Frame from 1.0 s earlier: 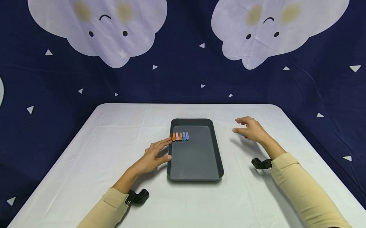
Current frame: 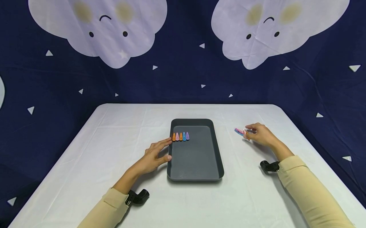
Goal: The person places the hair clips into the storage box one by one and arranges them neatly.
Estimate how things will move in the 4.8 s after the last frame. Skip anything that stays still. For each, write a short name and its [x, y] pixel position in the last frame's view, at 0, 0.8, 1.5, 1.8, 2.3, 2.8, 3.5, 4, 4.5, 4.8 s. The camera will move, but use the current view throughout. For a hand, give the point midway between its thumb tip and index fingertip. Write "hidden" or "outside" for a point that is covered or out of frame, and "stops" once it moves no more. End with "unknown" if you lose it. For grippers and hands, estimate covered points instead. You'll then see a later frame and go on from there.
red hair clip: [246, 136] [246, 134] [245, 135] [246, 135] [245, 135] [246, 135] [247, 133] [243, 130] [236, 127] [231, 125]
right hand: [246, 131] [248, 133] [246, 133] [245, 133] [246, 134] [246, 134] [247, 133] [243, 130] [236, 127] [231, 126]

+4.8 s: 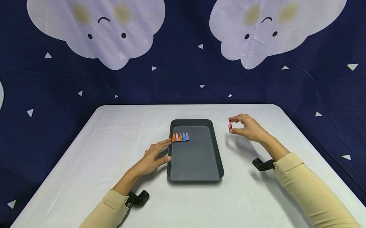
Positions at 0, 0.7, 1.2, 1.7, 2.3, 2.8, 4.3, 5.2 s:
red hair clip: [230, 125] [216, 125] [206, 124] [198, 126] [192, 128] [191, 130] [191, 136] [191, 136]
right hand: [230, 126] [216, 125] [206, 125] [197, 126] [192, 128] [191, 130] [190, 137] [190, 137]

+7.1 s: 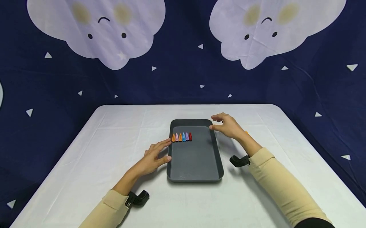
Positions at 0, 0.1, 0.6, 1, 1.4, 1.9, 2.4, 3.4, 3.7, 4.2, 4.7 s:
right hand: [211, 122] [215, 122] [230, 126] [237, 133] [239, 136] [245, 137] [247, 134] stops

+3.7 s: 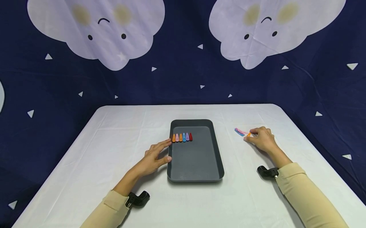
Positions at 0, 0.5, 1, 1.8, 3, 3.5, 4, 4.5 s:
orange hair clip: [249, 136] [249, 136] [249, 135] [242, 128] [216, 124] [203, 124] [197, 125] [195, 128]
right hand: [248, 135] [249, 136] [249, 134] [242, 128] [215, 124] [203, 124] [197, 125] [195, 128]

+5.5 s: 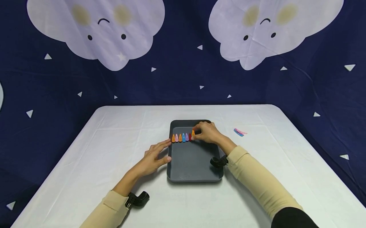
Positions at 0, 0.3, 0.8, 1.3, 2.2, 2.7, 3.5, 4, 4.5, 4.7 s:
right hand: [193, 134] [192, 135] [192, 137] [192, 137] [192, 135] [193, 129] [206, 121] [219, 120] [231, 121] [235, 122]

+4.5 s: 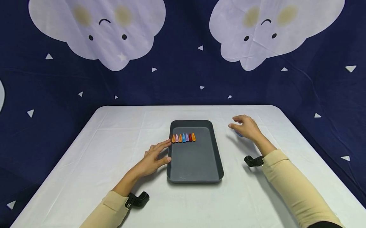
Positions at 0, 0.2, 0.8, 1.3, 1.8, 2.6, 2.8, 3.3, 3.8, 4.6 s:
right hand: [232, 121] [235, 122] [239, 126] [240, 127] [239, 127] [242, 129] [242, 130] [243, 131] [243, 131] [237, 127]

